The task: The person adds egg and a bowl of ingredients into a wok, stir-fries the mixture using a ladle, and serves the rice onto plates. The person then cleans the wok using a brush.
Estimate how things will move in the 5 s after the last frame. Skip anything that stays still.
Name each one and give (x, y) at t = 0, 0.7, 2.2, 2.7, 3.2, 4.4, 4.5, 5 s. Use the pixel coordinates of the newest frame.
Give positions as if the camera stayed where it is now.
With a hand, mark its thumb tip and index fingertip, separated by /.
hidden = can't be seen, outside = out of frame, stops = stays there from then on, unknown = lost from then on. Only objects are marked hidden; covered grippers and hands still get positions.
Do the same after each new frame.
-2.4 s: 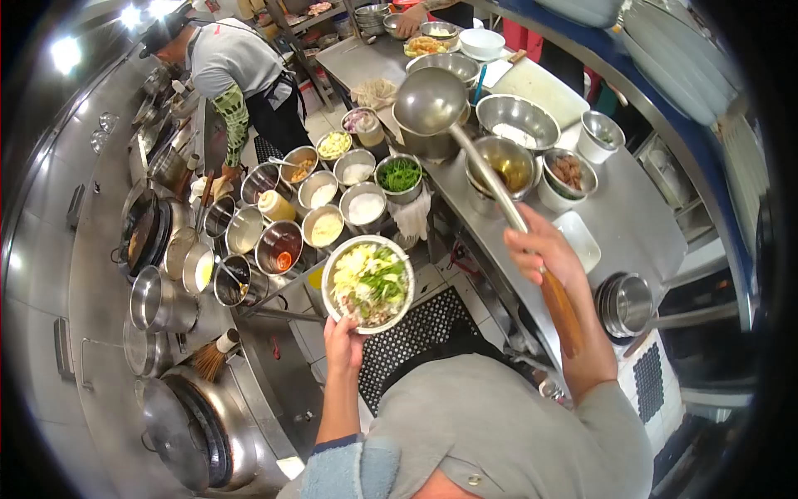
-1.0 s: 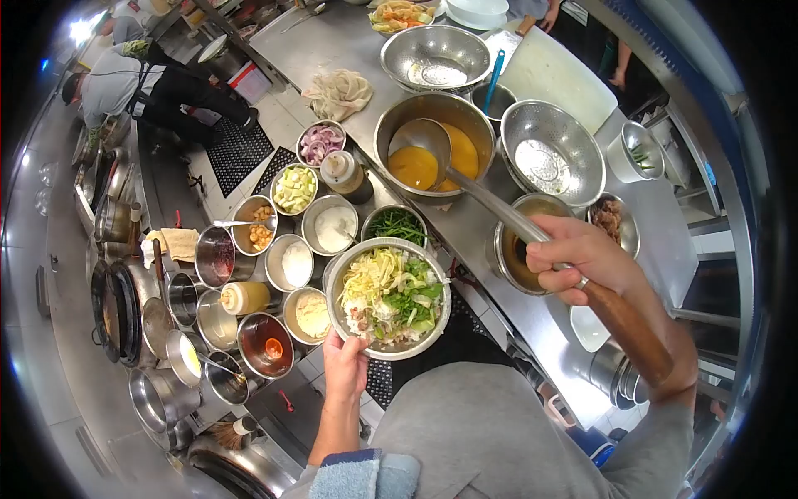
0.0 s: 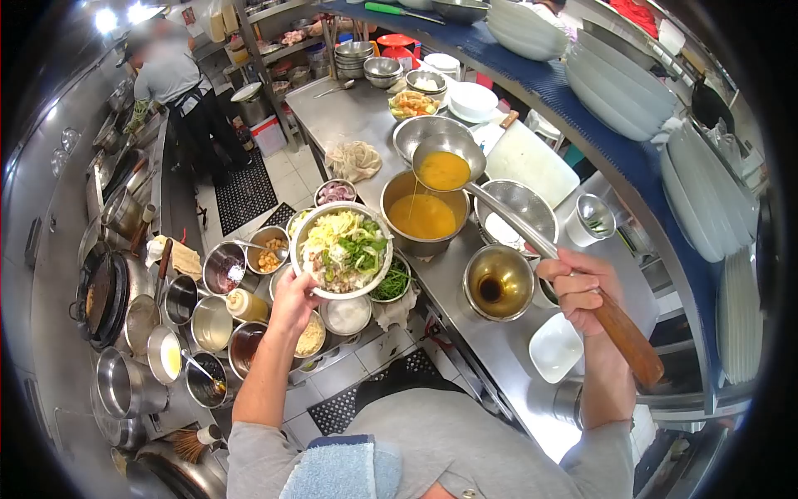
steel ladle with wooden handle: (530, 235) (555, 240) (165, 474) (171, 483) (176, 477) outside stops
steel ingredient bowl: (342, 251) (395, 203) outside outside outside outside (238, 497) (291, 476)
steel pot topped with oily bowl: (499, 283) (499, 283) (499, 283) (499, 283) (499, 283) (499, 283) (499, 283) (432, 326)
left hand: (313, 277)/(314, 262) (373, 211)/(373, 208) outside outside outside outside outside (275, 495)/(278, 477)
right hand: (565, 250)/(546, 249) (593, 249)/(587, 259) outside outside outside (481, 395)/(472, 393) (473, 389)/(463, 390) (462, 414)/(458, 408)

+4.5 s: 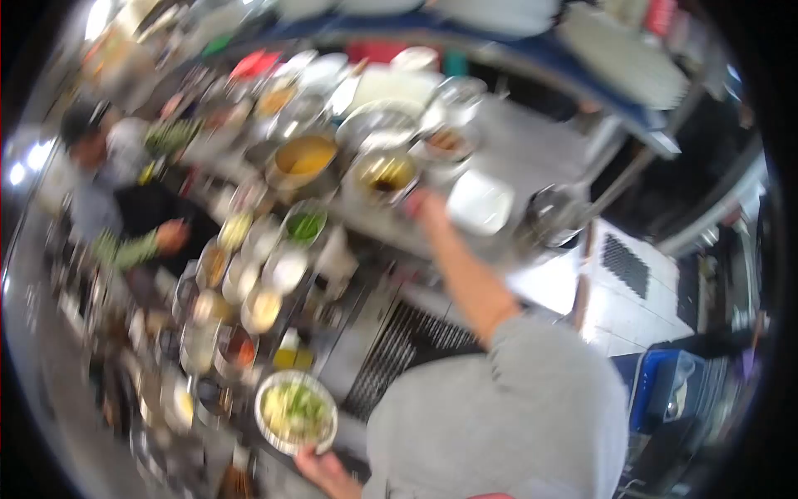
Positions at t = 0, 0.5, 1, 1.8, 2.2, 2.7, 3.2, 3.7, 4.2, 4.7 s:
steel ingredient bowl: (297, 413) (328, 344) (335, 360) (390, 304) (411, 290) (397, 311) (362, 353) (344, 372) (363, 397) (371, 388)
steel pot topped with oily bowl: (385, 178) (386, 190) (439, 255) (637, 249) (601, 200) (572, 195) (586, 174) (586, 174) (586, 174) hidden
stack of steel pots: (556, 216) (556, 216) (556, 216) (556, 216) (556, 216) (556, 216) (550, 226) (511, 256) (389, 287) (353, 267)
left hand: (309, 441)/(298, 428) (322, 370)/(320, 358) (321, 391)/(320, 373) (371, 335)/(368, 313) (400, 323)/(390, 303) (393, 348)/(381, 331) (353, 389)/(343, 372) (347, 401)/(337, 393) (373, 415)/(360, 414) (378, 401)/(367, 400)
right hand: (417, 196)/(412, 201) (414, 203)/(413, 207) (478, 286)/(468, 281) (659, 275)/(653, 270) (627, 215)/(620, 213) (607, 206)/(601, 206) (570, 247)/(564, 248) (539, 267)/(535, 267) (403, 287)/(402, 292) (355, 255)/(353, 258)

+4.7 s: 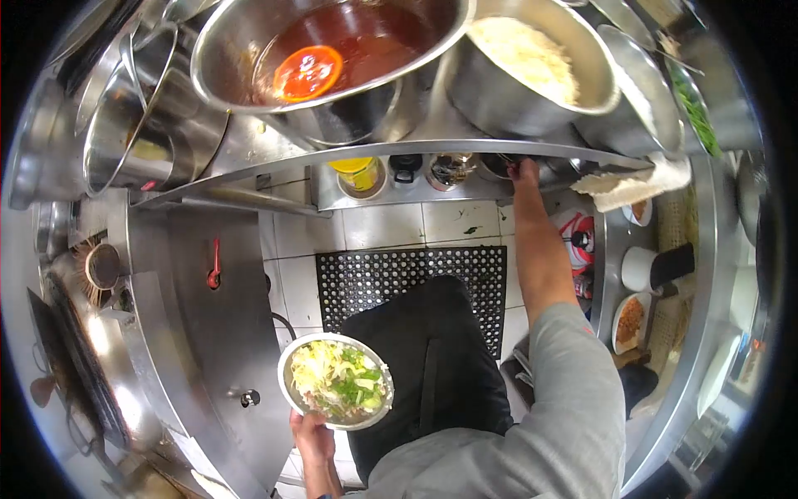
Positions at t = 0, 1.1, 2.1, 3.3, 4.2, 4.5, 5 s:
steel ladle with wooden handle: (42, 390) (42, 390) (42, 390) (57, 396) (40, 360) (53, 412) (53, 372)
steel ingredient bowl: (335, 380) (315, 409) outside outside outside outside hidden
stack of steel pots: (504, 163) (371, 196) (379, 165) stops
left hand: (323, 417)/(312, 390) (317, 443)/(302, 421) outside outside outside outside unknown
right hand: (522, 156)/(515, 154) (379, 218)/(376, 218) (599, 165)/(594, 166) unknown

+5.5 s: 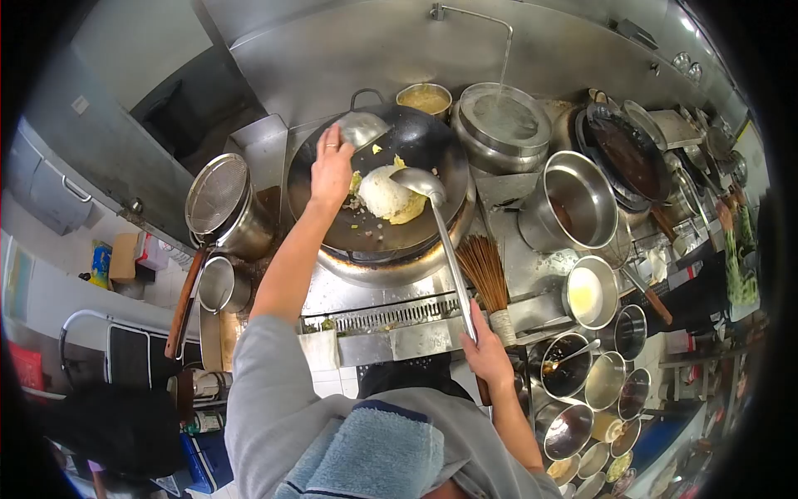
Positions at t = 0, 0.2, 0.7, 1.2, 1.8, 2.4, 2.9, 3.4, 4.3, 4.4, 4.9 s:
steel ladle with wooden handle: (456, 274) (464, 270) (426, 218) (431, 274) (431, 274) (431, 274) (431, 274) (437, 272) (454, 280) (462, 280) (443, 252)
steel ingredient bowl: (358, 132) (351, 168) (245, 190) (441, 350) outside outside hidden hidden hidden hidden hidden
large black wok: (378, 178) (378, 178) (378, 178) (378, 178) (378, 178) (378, 178) (378, 178) (378, 178) (379, 177) (380, 175) (379, 209)
small folded white cloth: (253, 346) (253, 346) (253, 346) (253, 346) (253, 346) (253, 346) (253, 346) (248, 337) (359, 260) (370, 256) (394, 315)
left hand: (346, 164)/(351, 155) (329, 186)/(330, 184) (233, 216)/(231, 203) (391, 351)/(407, 339) outside outside (289, 350)/(263, 335) (260, 346)/(250, 337) (364, 237)/(371, 244) (369, 239)/(375, 243) (387, 284)/(395, 285)
right hand: (466, 337)/(478, 302) (474, 332)/(484, 293) (446, 296)/(449, 255) (445, 466)/(476, 455) outside outside (422, 341)/(431, 301) (449, 335)/(456, 292) (467, 321)/(471, 279) (472, 320)/(473, 279) (467, 296)/(463, 255)

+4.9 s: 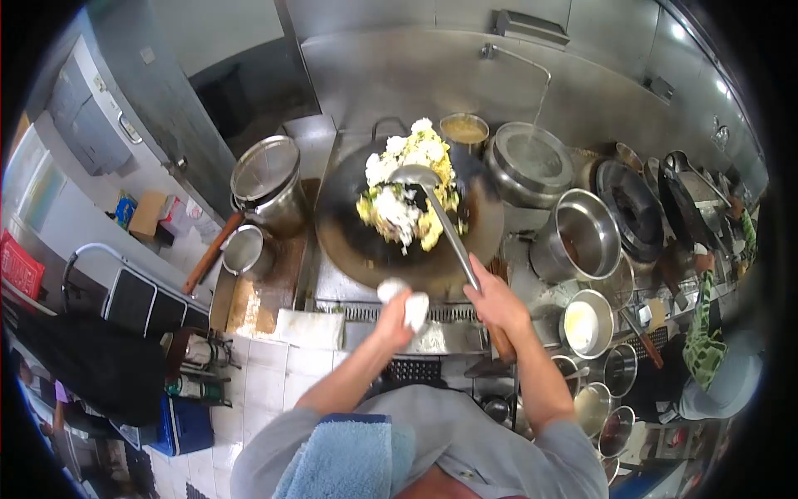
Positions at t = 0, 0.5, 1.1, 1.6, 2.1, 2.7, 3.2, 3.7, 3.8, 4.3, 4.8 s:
steel ladle with wooden handle: (459, 253) (449, 251) (455, 199) (419, 133) (434, 150) (414, 93) (433, 134) (430, 135) (441, 131) (413, 174) (400, 142)
large black wok: (409, 212) (413, 200) (409, 189) (404, 188) (412, 201) (400, 197) (405, 190) (397, 201) (395, 215) (409, 196) (403, 189)
small folded white cloth: (405, 302) (394, 279) (388, 249) (386, 250) (402, 264) (385, 253) (386, 248) (389, 267) (376, 298) (386, 254) (378, 245)
left hand: (405, 273)/(412, 275) (395, 272)/(400, 274) (392, 237)/(399, 241) (395, 233)/(399, 241) (402, 262)/(408, 264) (387, 245)/(393, 246) (390, 238)/(396, 242) (390, 258)/(396, 260) (380, 266)/(388, 268) (392, 252)/(395, 254) (383, 235)/(387, 239)
right hand: (473, 293)/(475, 257) (460, 295)/(455, 296) (528, 211)/(511, 182) (416, 72)/(423, 83) (436, 93)/(442, 105) (410, 16)/(413, 26) (437, 75)/(446, 84) (433, 82)/(438, 90) (438, 76)/(445, 88) (413, 107)/(417, 121) (397, 85)/(403, 94)

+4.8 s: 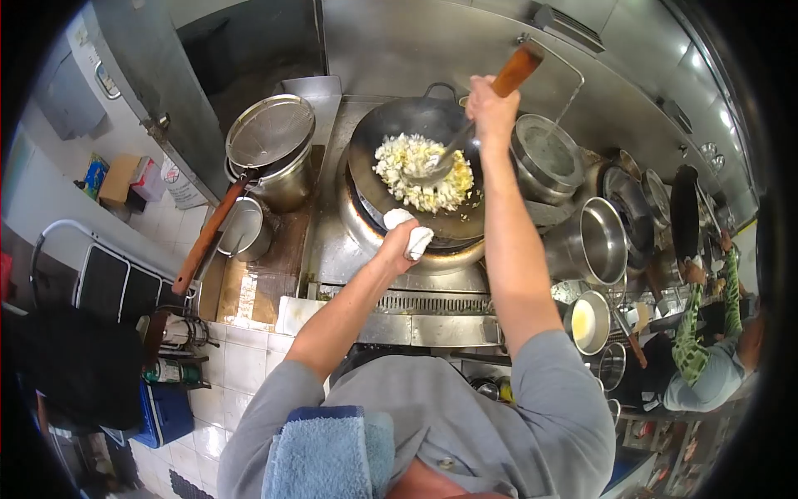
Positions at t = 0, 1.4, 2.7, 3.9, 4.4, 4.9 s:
steel ladle with wooden handle: (468, 127) (489, 163) (475, 115) (525, 176) (498, 125) (474, 134)
large black wok: (430, 170) (442, 180) (429, 164) (446, 184) (437, 188) (427, 165)
small folded white cloth: (410, 232) (422, 245) (417, 235) (434, 255) (431, 275) (410, 232)
left hand: (418, 222)/(421, 227) (428, 243)/(432, 247) (426, 227)/(429, 232) (439, 248)/(445, 252) (436, 264)/(441, 263) (417, 223)/(423, 228)
right hand: (485, 66)/(491, 79) (510, 96)/(506, 108) (488, 65)/(496, 76) (533, 106)/(532, 121) (521, 72)/(518, 88) (484, 83)/(495, 101)

